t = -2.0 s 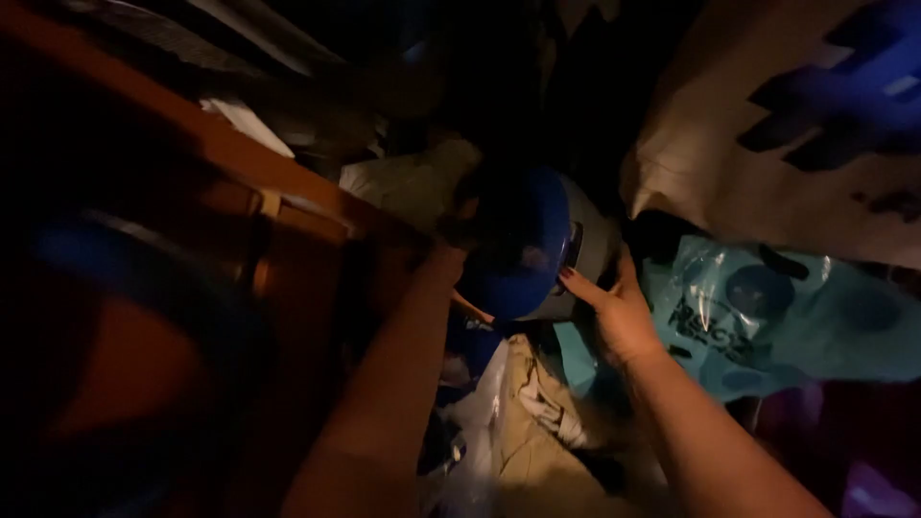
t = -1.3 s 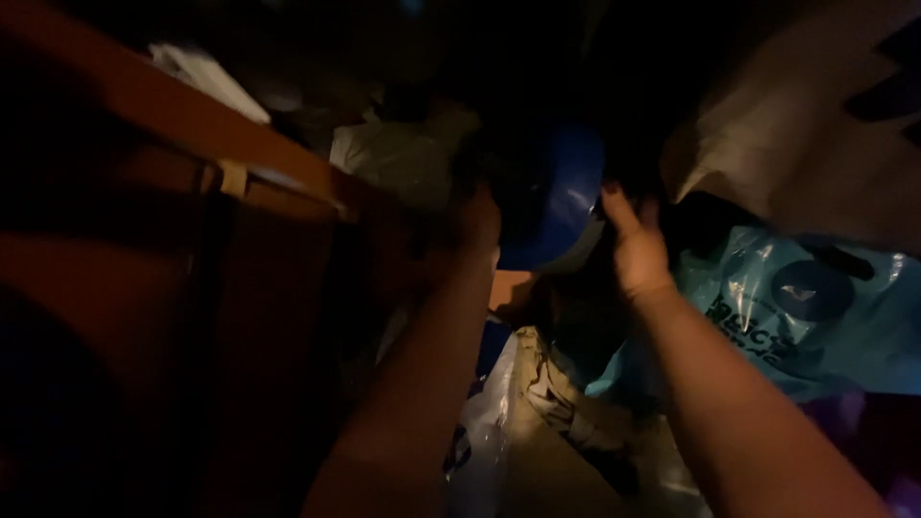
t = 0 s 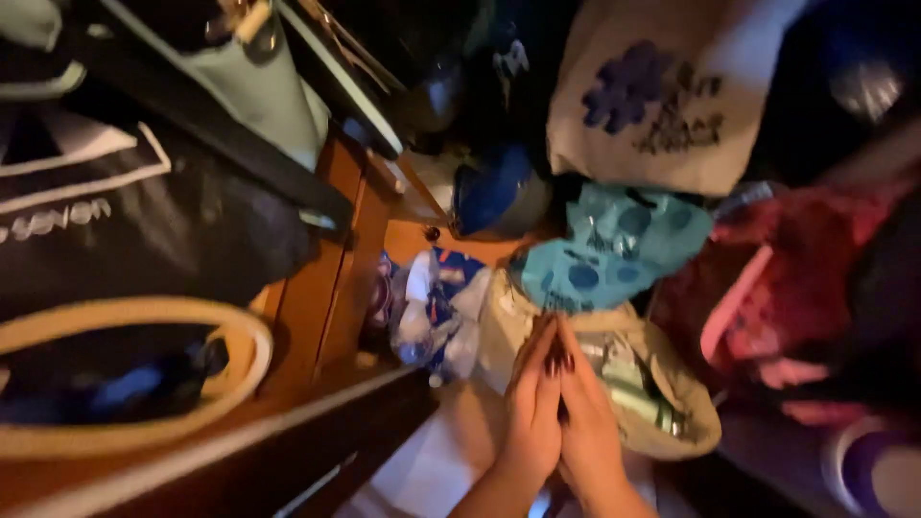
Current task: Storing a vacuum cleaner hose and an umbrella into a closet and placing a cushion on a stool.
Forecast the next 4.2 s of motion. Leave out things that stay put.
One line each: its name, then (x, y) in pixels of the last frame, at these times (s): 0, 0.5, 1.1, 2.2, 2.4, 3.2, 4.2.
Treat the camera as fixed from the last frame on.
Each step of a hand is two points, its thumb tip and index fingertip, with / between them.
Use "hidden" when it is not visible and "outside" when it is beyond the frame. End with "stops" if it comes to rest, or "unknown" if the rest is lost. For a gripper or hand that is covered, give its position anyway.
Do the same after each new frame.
gray vacuum hose: hidden outside outside outside outside (344, 509) outside
left hand: (552, 362)/(554, 324) (522, 490)/(524, 433) outside outside outside outside outside
right hand: (572, 361)/(559, 324) (539, 491)/(532, 422) outside outside outside outside outside

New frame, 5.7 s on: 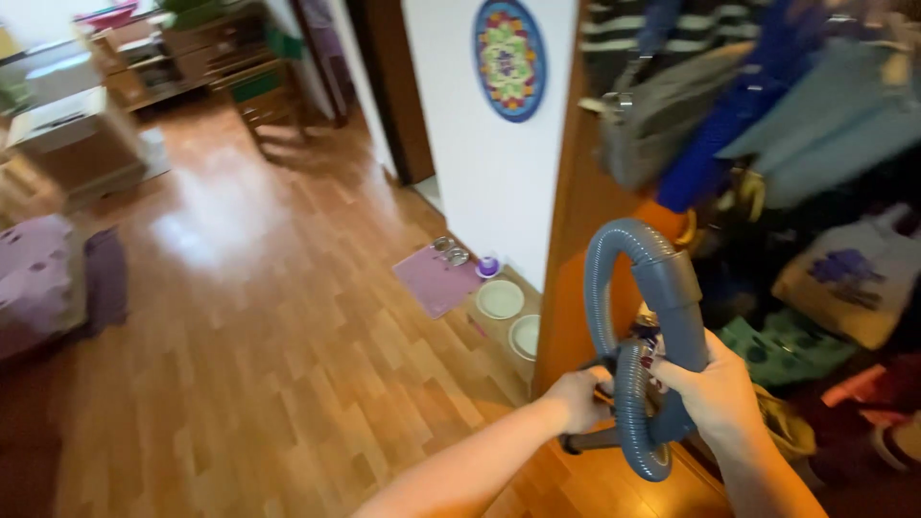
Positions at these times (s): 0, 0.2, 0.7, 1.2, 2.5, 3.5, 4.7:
gray vacuum hose: (643, 353) (701, 363) (825, 332) (851, 309) (863, 181) (807, 217) (814, 200)
left hand: (618, 419)/(619, 396) (671, 413)/(673, 392) (790, 378)/(791, 361) (827, 346)/(839, 322) (803, 239)/(808, 219) (782, 258)/(779, 240) (810, 210)/(804, 204)
right hand: (650, 363)/(660, 349) (710, 377)/(715, 355) (818, 346)/(831, 334) (849, 285)/(862, 287) (835, 196)/(860, 182) (800, 224)/(818, 212) (804, 216)/(819, 212)

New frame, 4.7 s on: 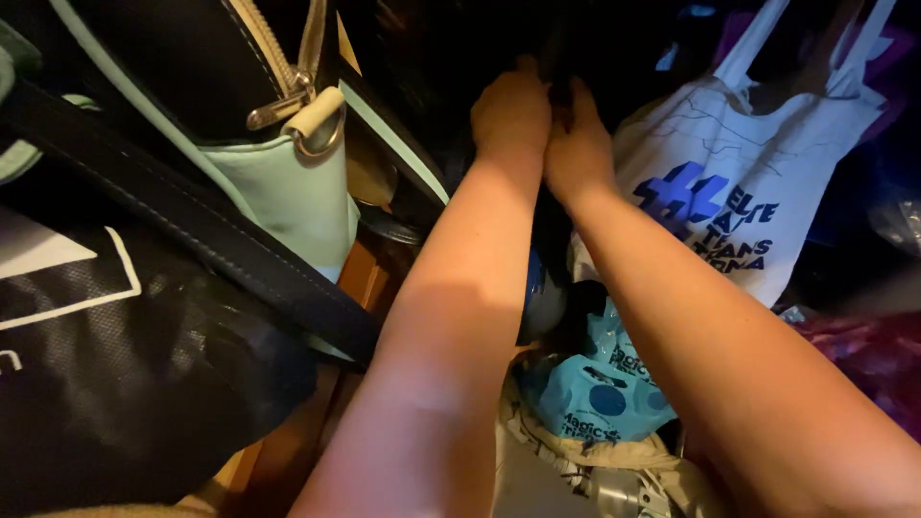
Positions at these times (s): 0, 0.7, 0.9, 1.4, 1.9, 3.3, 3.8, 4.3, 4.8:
gray vacuum hose: (544, 65) (482, 168) (470, 204) (470, 204) (470, 204) (470, 204) hidden hidden hidden
left hand: (545, 82)/(526, 72) (521, 168)/(555, 118) (534, 166)/(555, 116) (539, 383)/(528, 318) outside unknown
right hand: (543, 112)/(564, 82) (527, 232)/(512, 196) (527, 234)/(513, 194) (547, 409)/(589, 340) outside unknown

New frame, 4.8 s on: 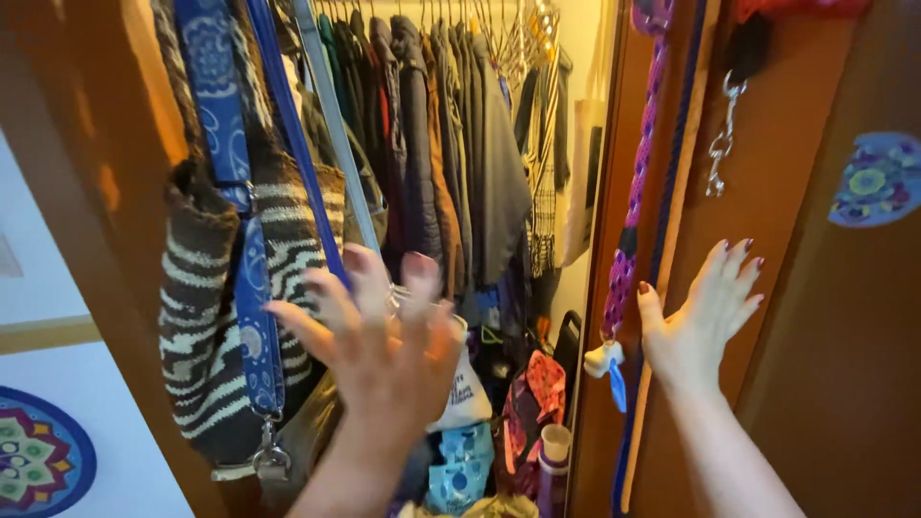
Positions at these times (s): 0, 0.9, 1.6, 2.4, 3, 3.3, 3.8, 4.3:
brown closet door hung with handbags: (166, 245) (146, 198) (310, 189) (345, 189) (386, 246) (380, 268) (377, 270) (382, 283)
brown closet door hung with leashes: (698, 237) (725, 192) (731, 192) (592, 186) (544, 233) (535, 246) (536, 245) (539, 253)
left hand: (446, 308)/(430, 260) (274, 240)/(191, 212) (426, 260)/(389, 214) (460, 270)/(454, 221) (470, 291)/(473, 255) (467, 304)/(471, 263) stops
right hand: (640, 293)/(722, 245) (669, 251)/(767, 217) (601, 291)/(667, 235) (539, 296)/(522, 239) (505, 292)/(499, 247) (494, 299)/(489, 255) (493, 306)/(501, 260) (482, 309)/(500, 265)

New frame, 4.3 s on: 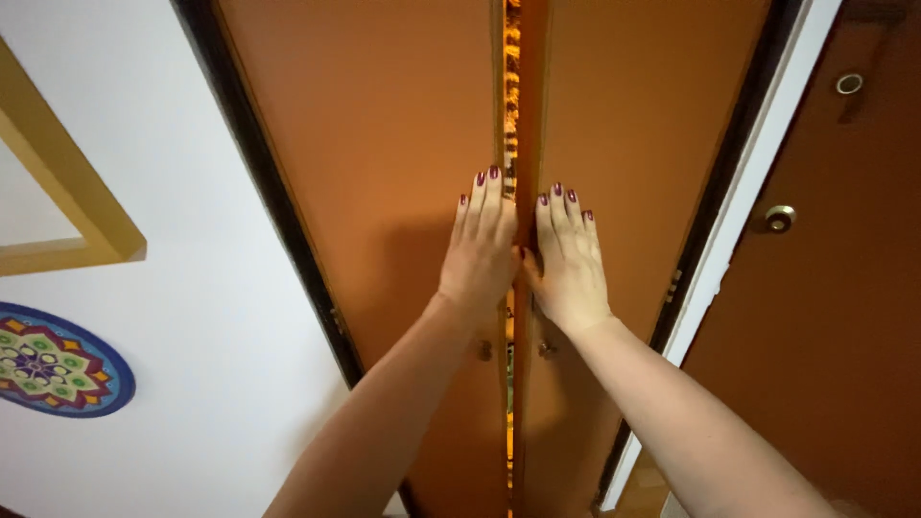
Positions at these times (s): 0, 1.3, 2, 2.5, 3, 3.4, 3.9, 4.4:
brown closet door hung with handbags: (396, 216) (376, 162) (295, 232) (295, 232) hidden hidden hidden hidden
brown closet door hung with leashes: (622, 216) (585, 209) (445, 369) stops
left hand: (508, 247)/(506, 197) (511, 250)/(519, 202) (584, 325)/(613, 297) (615, 366)/(629, 337) (630, 388)/(645, 360) (667, 353)/(688, 344) (820, 397)/(821, 377) outside
right hand: (522, 255)/(550, 200) (509, 267)/(532, 205) (593, 329)/(632, 287) (635, 356)/(642, 328) (668, 363)/(659, 342) (696, 372)/(685, 352) (895, 417)/(847, 391) outside

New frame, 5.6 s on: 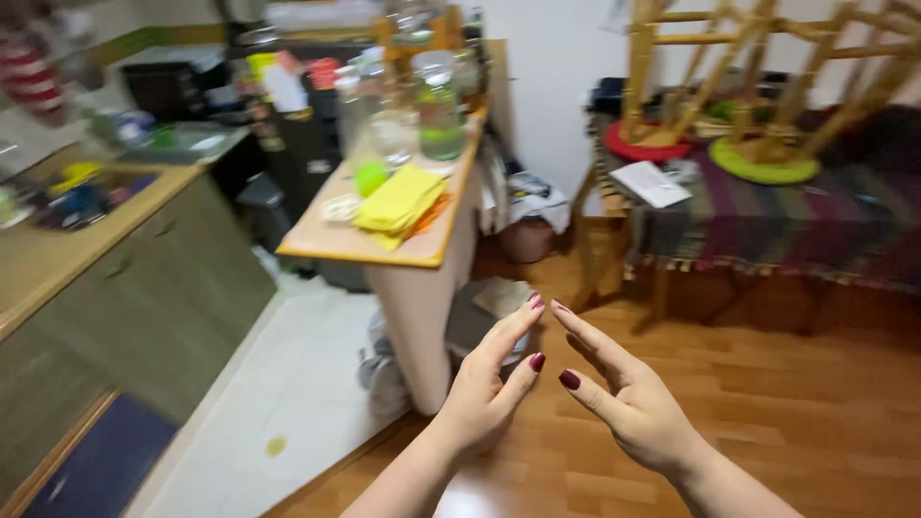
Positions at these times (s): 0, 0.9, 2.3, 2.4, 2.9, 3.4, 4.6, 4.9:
left hand: (540, 365)/(541, 307) (637, 175)/(640, 149) (545, 154)/(540, 151) (543, 165)/(537, 164) (533, 214)/(523, 214) (536, 226)/(524, 226) (504, 147)/(493, 137) (487, 139)/(479, 131)
right hand: (566, 383)/(556, 313) (641, 194)/(654, 169) (548, 159)/(549, 153) (546, 165)/(548, 162) (555, 203)/(561, 203) (563, 212)/(566, 217) (545, 210)/(533, 192) (541, 213)/(531, 193)

